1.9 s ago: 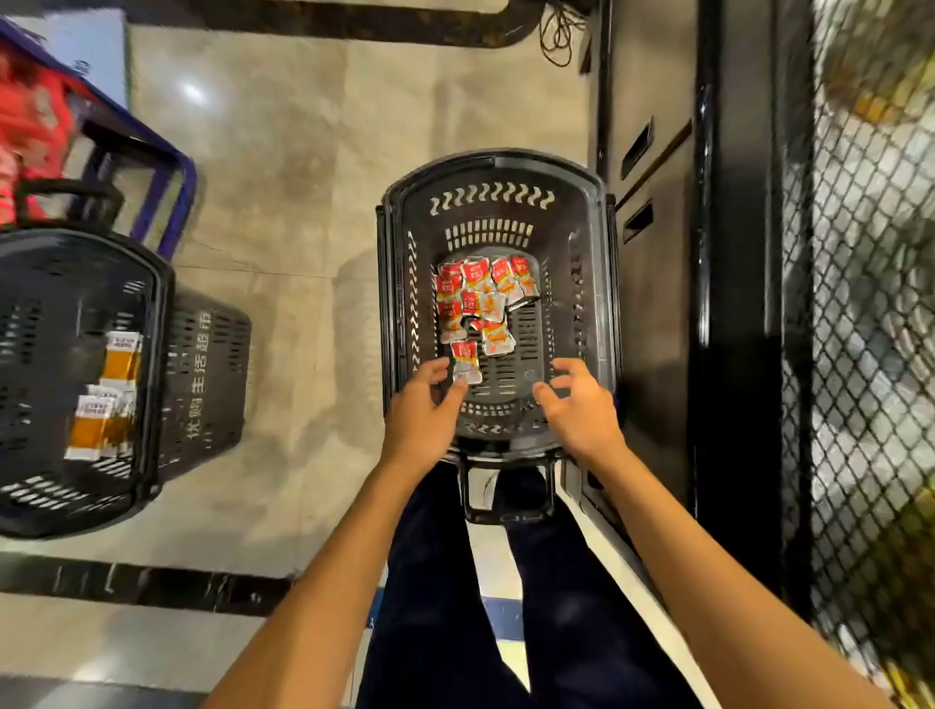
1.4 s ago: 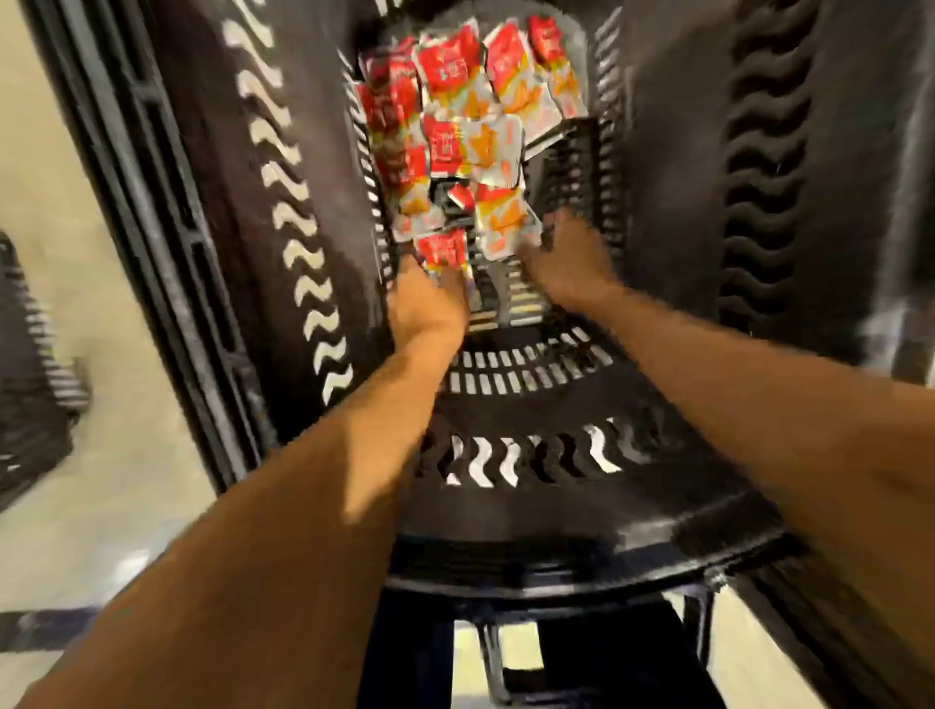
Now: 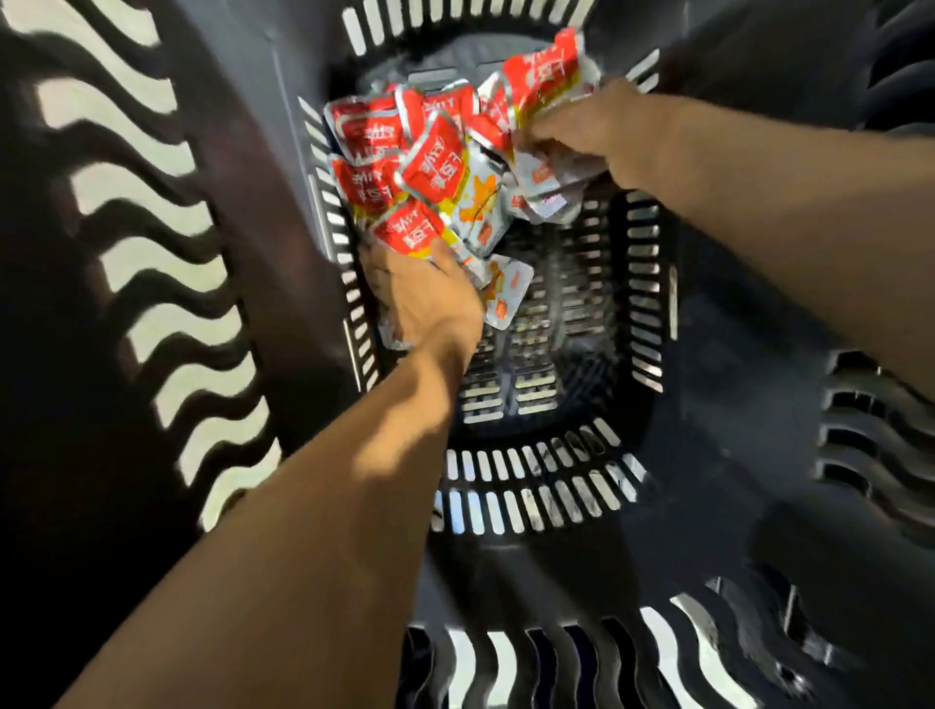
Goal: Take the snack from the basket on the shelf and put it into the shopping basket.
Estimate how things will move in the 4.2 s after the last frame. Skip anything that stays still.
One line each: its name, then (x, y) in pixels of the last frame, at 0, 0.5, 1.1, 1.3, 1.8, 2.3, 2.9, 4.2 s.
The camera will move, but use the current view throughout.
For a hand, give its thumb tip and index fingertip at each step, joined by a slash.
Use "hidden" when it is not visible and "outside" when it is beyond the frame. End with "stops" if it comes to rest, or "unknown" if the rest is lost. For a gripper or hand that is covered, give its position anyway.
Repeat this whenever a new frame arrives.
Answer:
bunch of red and silver snack packets: (446, 241) (464, 230) (481, 235) (472, 233) (470, 245) (454, 302) hidden hidden
stack of red and silver snack packets: (551, 224) (535, 136) (563, 157) (569, 183) (569, 200) (624, 272) hidden hidden
left hand: (431, 242)/(364, 241) (479, 242)/(375, 236) (515, 239)/(458, 271) (511, 234)/(456, 259) (486, 240)/(450, 263) (465, 296)/(411, 308) unknown

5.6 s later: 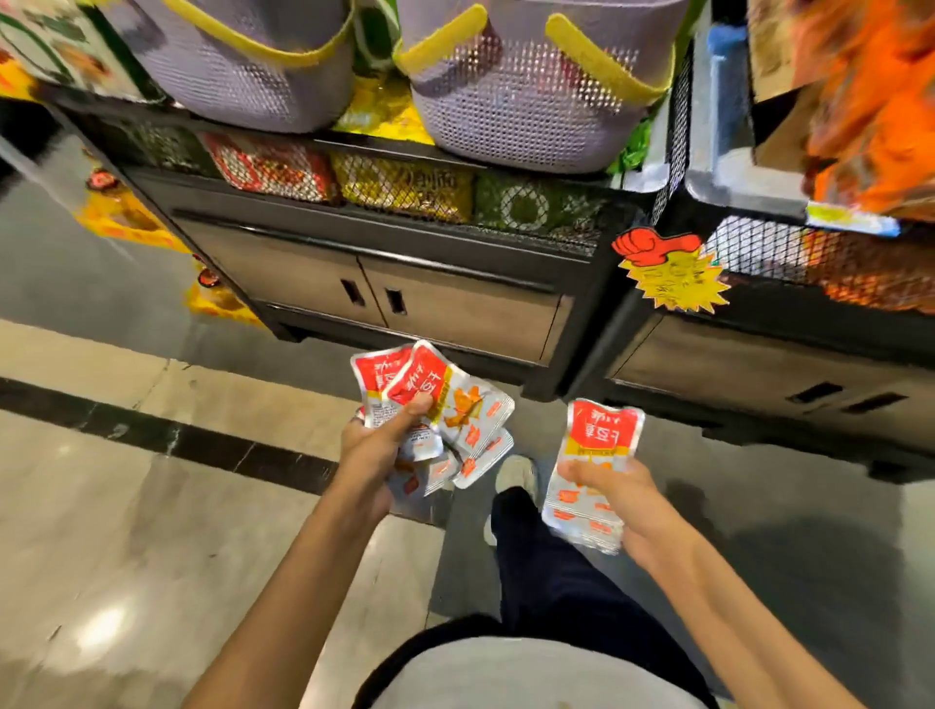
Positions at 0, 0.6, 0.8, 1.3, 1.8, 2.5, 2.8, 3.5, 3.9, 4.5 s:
bunch of red and silver snack packets: (431, 414) outside outside outside outside outside outside hidden hidden hidden
stack of red and silver snack packets: (593, 471) outside outside (600, 26) (605, 33) outside outside hidden hidden hidden
left hand: (426, 398)/(415, 397) outside outside outside outside outside (538, 121)/(538, 90) (566, 376)/(585, 371) (561, 644)/(593, 650) outside
right hand: (559, 468)/(570, 455) outside outside (549, 3)/(583, 13) outside outside (628, 138)/(655, 102) (580, 461)/(614, 471) (472, 693)/outside outside

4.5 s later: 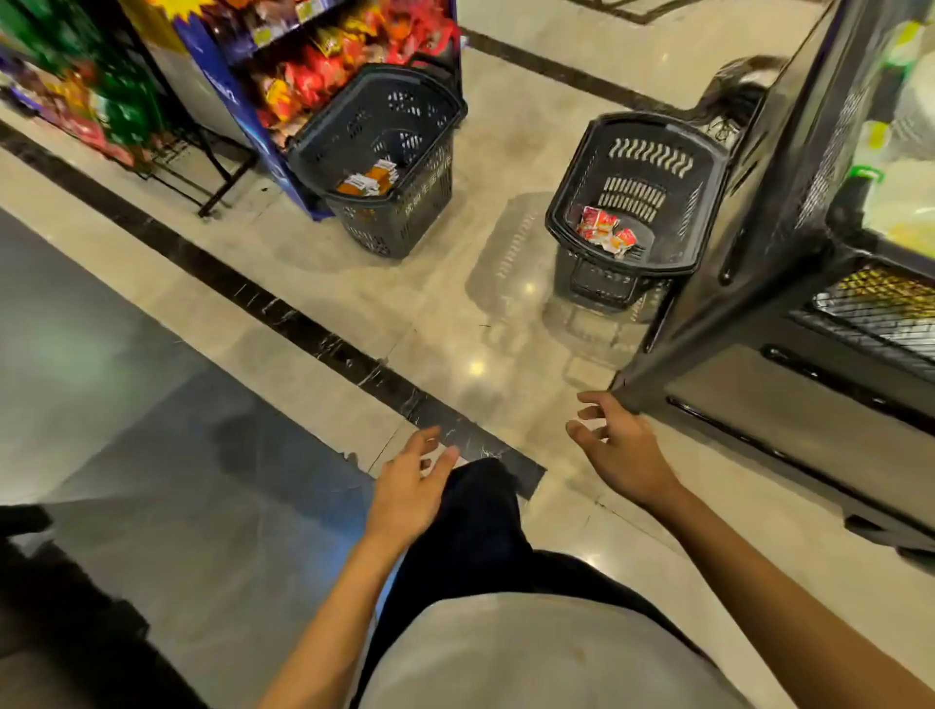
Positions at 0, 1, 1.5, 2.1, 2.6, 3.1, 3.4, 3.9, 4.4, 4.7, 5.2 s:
bunch of red and silver snack packets: hidden hidden hidden (600, 228) (606, 222) (599, 229) (596, 233) (598, 241) (603, 232) (610, 207) (646, 100)
stack of red and silver snack packets: (621, 241) (621, 241) (621, 241) (621, 243) (630, 235) (617, 236) (616, 236) (620, 245) (630, 252) (649, 227) (733, 110)
left hand: (456, 437)/(446, 418) (662, 118)/(650, 122) (616, 198)/(609, 201) (590, 238)/(583, 227) (598, 215)/(593, 206) (592, 227)/(583, 215) (592, 236)/(588, 224) (604, 244)/(598, 244) (610, 234)/(602, 235) (616, 209)/(614, 207) (655, 99)/(643, 102)
right hand: (571, 410)/(578, 387) (700, 144)/(707, 155) (646, 216)/(643, 224) (609, 234)/(619, 246) (618, 230)/(627, 236) (607, 232)/(614, 239) (603, 229)/(610, 241) (608, 246)/(610, 245) (618, 252)/(622, 251) (636, 227)/(641, 223) (716, 105)/(714, 115)

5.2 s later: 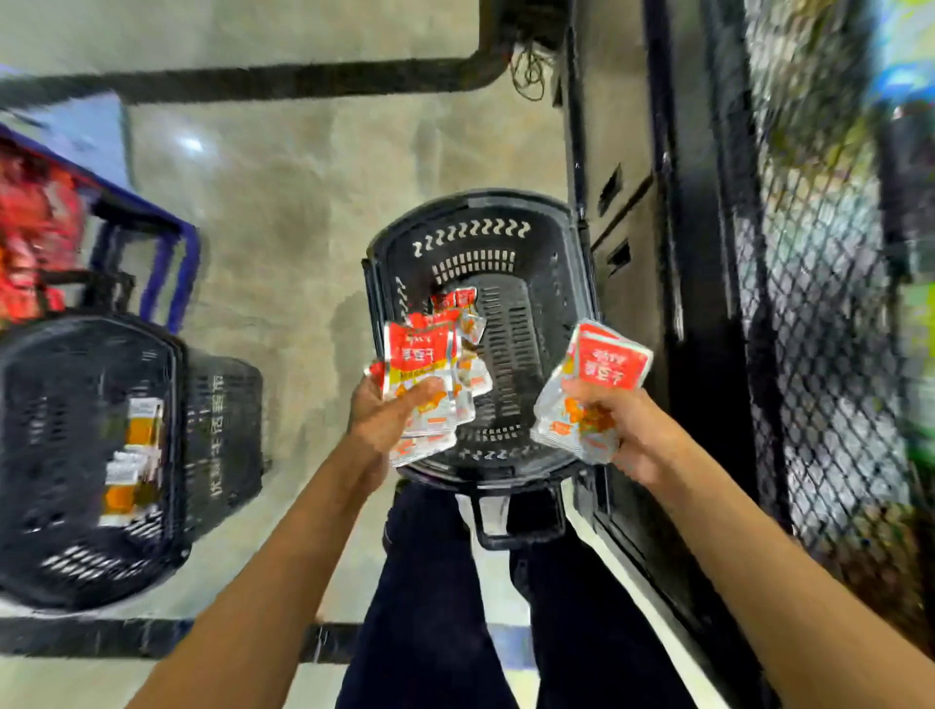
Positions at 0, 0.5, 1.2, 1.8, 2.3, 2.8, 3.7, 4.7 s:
bunch of red and silver snack packets: (430, 380) (398, 529) outside outside outside hidden hidden hidden
stack of red and silver snack packets: (592, 392) outside outside outside outside hidden hidden hidden
left hand: (444, 388)/(425, 367) (396, 573)/(396, 529) outside outside outside unknown
right hand: (560, 400)/(560, 386) outside outside outside outside unknown

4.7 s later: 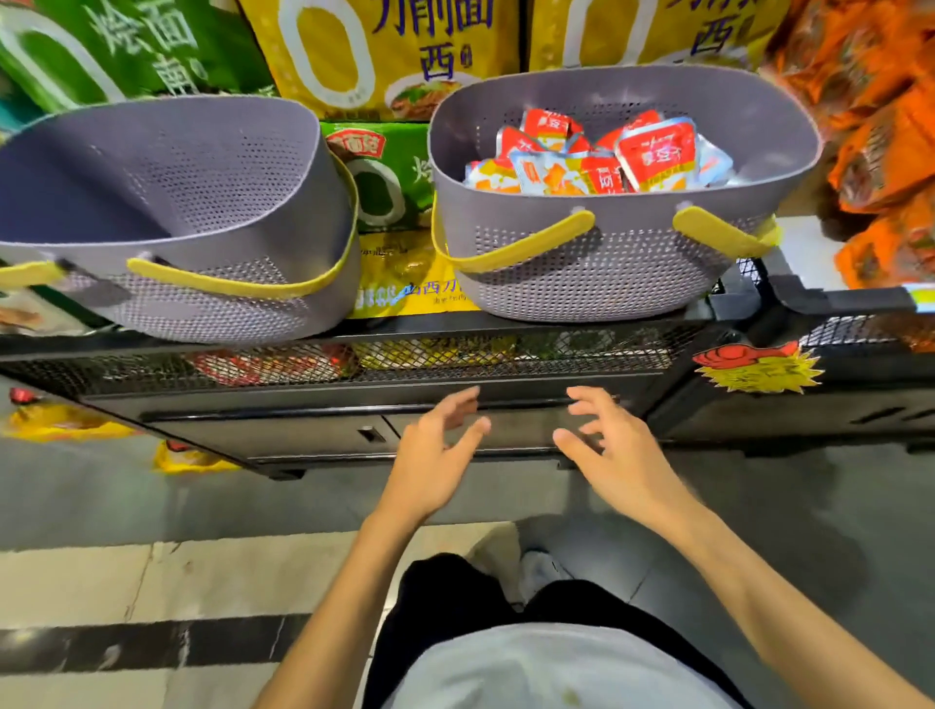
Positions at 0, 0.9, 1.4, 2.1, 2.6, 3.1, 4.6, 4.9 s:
left hand: (486, 420)/(483, 391) (571, 700)/(601, 664) outside unknown
right hand: (555, 428)/(561, 387) outside outside unknown

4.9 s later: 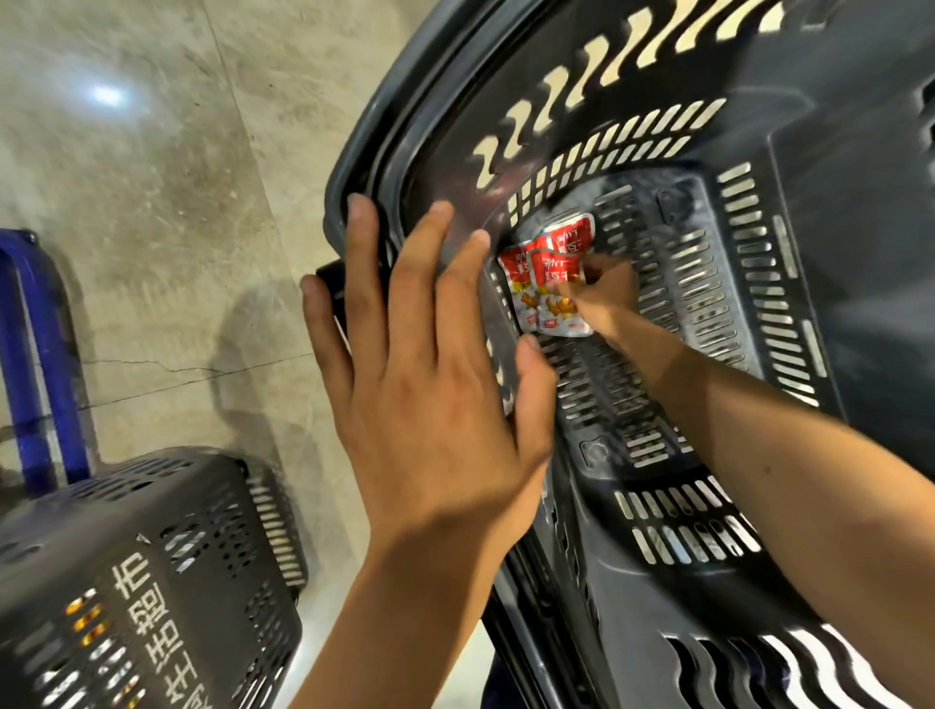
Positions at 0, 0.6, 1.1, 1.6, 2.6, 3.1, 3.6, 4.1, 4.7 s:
small bunch of red and silver snack packets: (549, 278) (527, 265) (639, 370) hidden hidden hidden hidden hidden hidden
left hand: (517, 322)/(469, 235) (521, 335)/(482, 254) (539, 367)/(496, 290) unknown
right hand: (546, 284)/(567, 265) (506, 286)/(535, 265) (607, 352)/(625, 338) unknown

